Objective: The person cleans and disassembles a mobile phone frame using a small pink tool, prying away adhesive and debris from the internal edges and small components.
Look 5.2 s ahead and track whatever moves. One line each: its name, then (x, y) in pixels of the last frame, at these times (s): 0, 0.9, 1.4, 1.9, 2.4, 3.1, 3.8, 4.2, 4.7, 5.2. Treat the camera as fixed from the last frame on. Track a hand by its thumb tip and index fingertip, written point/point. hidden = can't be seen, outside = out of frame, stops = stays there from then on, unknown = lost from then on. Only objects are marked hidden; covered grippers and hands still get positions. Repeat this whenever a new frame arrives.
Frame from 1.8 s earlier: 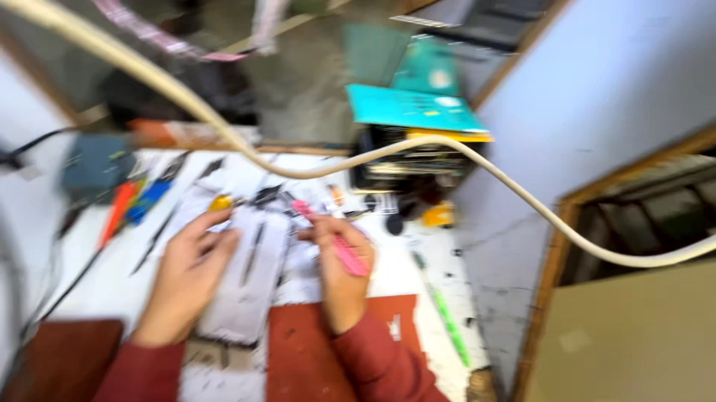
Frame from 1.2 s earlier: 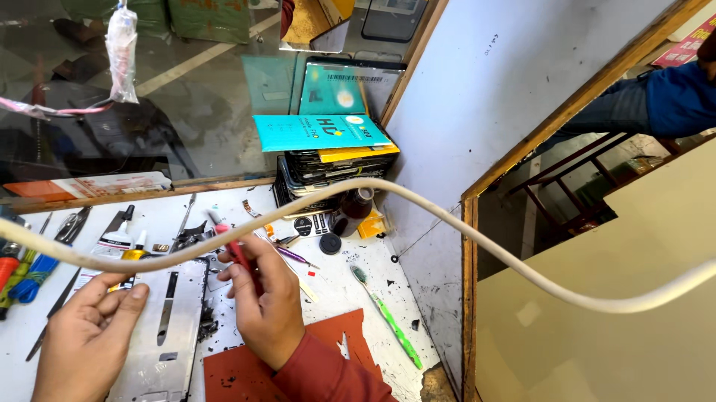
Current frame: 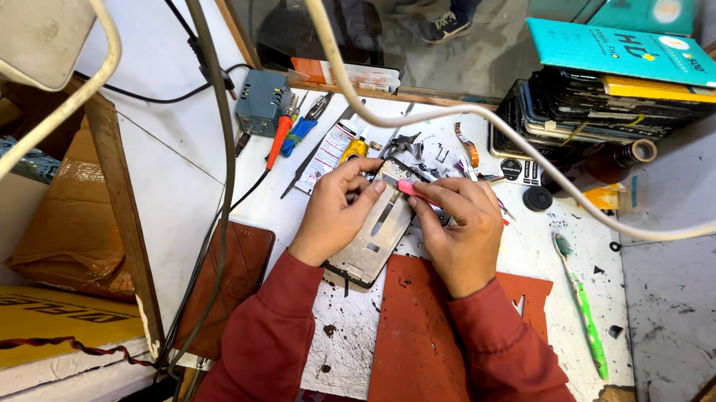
silver phone frame with black edges: (375, 229) (379, 230) (384, 228) (381, 230) (383, 232) (419, 206) (406, 175) (380, 225) (401, 230) (400, 234)
pink craft knife: (414, 191) (419, 188) (455, 182) (450, 197) (456, 197) (521, 196) (531, 187) (504, 184) (406, 195) (405, 196)
left hand: (382, 185)/(383, 166) (386, 189)/(386, 171) (388, 191)/(388, 175) (386, 185)/(376, 182) (350, 158)/(354, 172) (357, 162)/(358, 183) (357, 184)/(346, 144) (346, 167)/(349, 159) (362, 157)/(380, 150) (363, 159)/(380, 150)
right hand: (415, 199)/(418, 186) (420, 197)/(429, 189) (445, 183)/(460, 176) (418, 200)/(426, 193) (424, 197)/(430, 192) (490, 184)/(489, 184) (503, 180)/(503, 183) (495, 182)/(489, 165) (410, 202)/(413, 182) (409, 204)/(411, 186)

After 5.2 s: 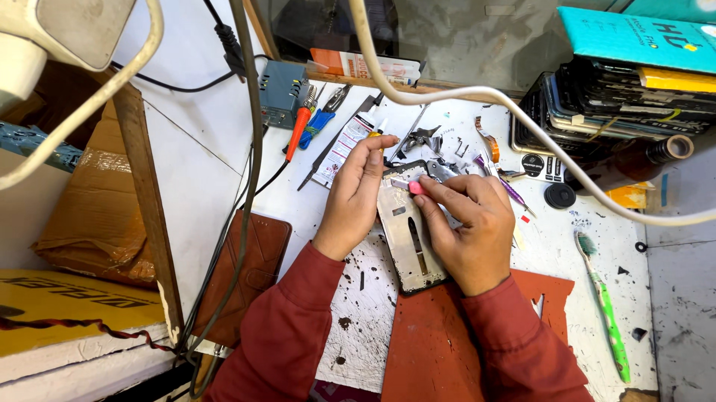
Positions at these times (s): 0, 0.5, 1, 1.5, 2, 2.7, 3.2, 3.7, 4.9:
silver phone frame with black edges: (412, 227) (416, 226) (417, 232) (419, 200) (430, 183) (413, 159) (439, 195) (434, 186) (438, 168)
pink craft knife: (417, 189) (425, 184) (463, 178) (469, 192) (491, 189) (499, 201) (471, 196) (467, 198) (492, 187)
left hand: (376, 151)/(394, 144) (381, 157)/(398, 147) (387, 159)/(398, 146) (370, 148)/(378, 129) (406, 188)/(390, 131) (380, 171)/(374, 147) (373, 154)/(370, 129) (386, 164)/(391, 153) (406, 184)/(402, 152)
right hand: (421, 197)/(424, 179) (429, 192)/(434, 176) (453, 180)/(463, 167) (451, 187)/(454, 187) (469, 178)/(468, 181) (474, 189)/(477, 194) (451, 199)/(461, 184) (447, 202)/(451, 189) (468, 191)/(473, 174)

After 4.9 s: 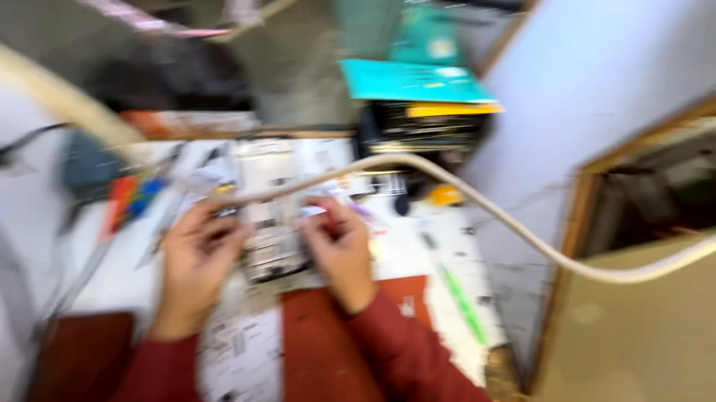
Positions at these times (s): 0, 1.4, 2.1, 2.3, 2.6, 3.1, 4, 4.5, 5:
silver phone frame with black edges: (271, 210) (269, 214) (290, 205) (281, 205) (272, 212) (272, 210) (267, 192) (244, 235) (246, 262)
pink craft knife: (322, 214) (333, 222) (341, 216) (343, 215) (330, 222) (330, 223) (341, 219) (341, 218) (248, 253)
left hand: (243, 232)/(233, 203) (243, 239)/(237, 204) (251, 231)/(245, 203) (242, 217)/(244, 197) (224, 217)/(242, 211) (230, 226)/(238, 217) (246, 242)/(236, 207) (177, 212)/(198, 216) (199, 217)/(214, 205)
right hand: (302, 223)/(304, 207) (298, 224)/(301, 211) (319, 212)/(314, 201) (312, 222)/(322, 210) (296, 225)/(302, 209) (298, 223)/(303, 210) (305, 220)/(315, 206) (331, 215)/(328, 192) (253, 261)/(243, 238)

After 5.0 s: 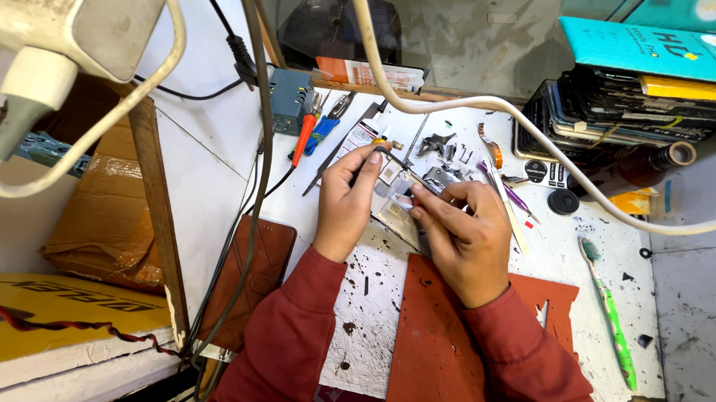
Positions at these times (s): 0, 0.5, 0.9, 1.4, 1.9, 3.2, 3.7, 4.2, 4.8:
silver phone frame with black edges: (405, 210) (406, 213) (405, 213) (405, 214) (405, 216) (410, 217) (410, 219) (415, 224) (417, 227)
pink craft knife: (417, 201) (416, 201) (416, 201) (416, 202) (417, 202) (422, 200) (426, 198) (439, 203) (443, 203)
left hand: (376, 155)/(389, 147) (386, 161)/(398, 152) (385, 162)/(399, 153) (386, 162)/(400, 153) (387, 163)/(401, 155) (393, 165)/(404, 156) (395, 167)/(407, 157) (397, 170)/(410, 160) (398, 169)/(412, 164)
right hand: (418, 210)/(418, 184) (415, 209)/(418, 190) (415, 208)/(418, 191) (417, 209)/(420, 192) (417, 209)/(420, 192) (421, 205)/(426, 191) (426, 205)/(431, 189) (430, 202)/(434, 186) (431, 201)/(437, 187)

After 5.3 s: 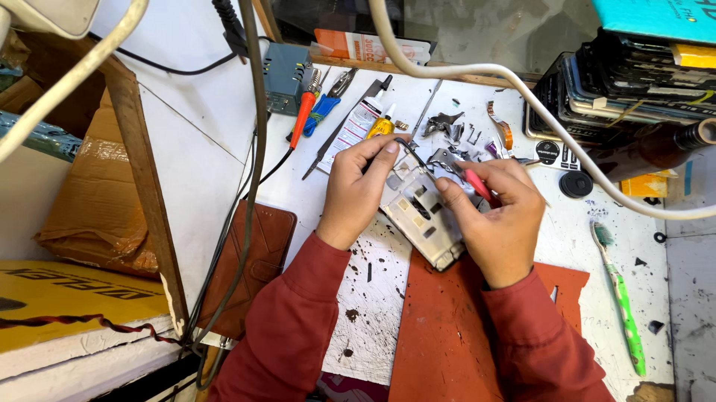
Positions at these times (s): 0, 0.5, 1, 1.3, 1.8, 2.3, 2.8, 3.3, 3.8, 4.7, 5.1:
silver phone frame with black edges: (418, 204) (430, 209) (430, 209) (429, 211) (429, 210) (429, 209) (435, 202) (431, 204) (430, 206) stops
pink craft knife: (475, 182) (475, 188) (472, 189) (470, 190) (474, 190) (477, 191) (489, 189) (484, 191) (482, 192) (481, 192) (476, 194)
left hand: (397, 146)/(409, 139) (422, 178)/(425, 153) (420, 172)/(419, 166) (421, 170)/(417, 164) (418, 163)/(414, 159) (406, 154)/(405, 151) (417, 170)/(417, 146) (409, 162)/(407, 159) (406, 160)/(403, 157) (404, 158)/(401, 156) (401, 154)/(398, 154)
right hand: (443, 184)/(457, 168) (449, 182)/(452, 183) (447, 185)/(448, 184) (445, 186)/(448, 187) (448, 186)/(449, 185) (450, 186)/(451, 184) (458, 181)/(459, 180) (451, 183)/(453, 184) (450, 184)/(451, 183) (449, 186)/(450, 183) (447, 188)/(447, 187)

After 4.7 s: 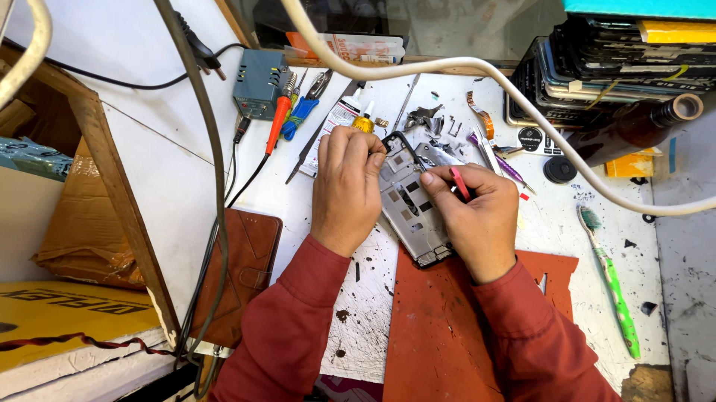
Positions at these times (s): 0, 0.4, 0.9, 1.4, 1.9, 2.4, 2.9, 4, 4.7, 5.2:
silver phone frame with black edges: (408, 201) (407, 204) (405, 207) (402, 208) (403, 210) (402, 213) (404, 218) (407, 208) (407, 211) (413, 216)
pink craft knife: (459, 182) (455, 184) (451, 186) (446, 187) (446, 188) (444, 189) (443, 192) (457, 185) stops
left hand: (379, 154)/(376, 152) (375, 150)/(373, 151) (370, 146)/(365, 146) (365, 142)/(361, 140) (357, 138)/(354, 142) (347, 136)/(345, 137) (342, 136)/(339, 136) (359, 139)/(355, 127) (377, 157)/(377, 150) (383, 160)/(383, 152)
right hand: (426, 178)/(428, 175) (425, 181)/(425, 179) (421, 183)/(422, 180) (420, 184)/(421, 180) (419, 186)/(420, 182) (418, 186)/(420, 184) (414, 189)/(418, 190) (422, 181)/(424, 184) stops

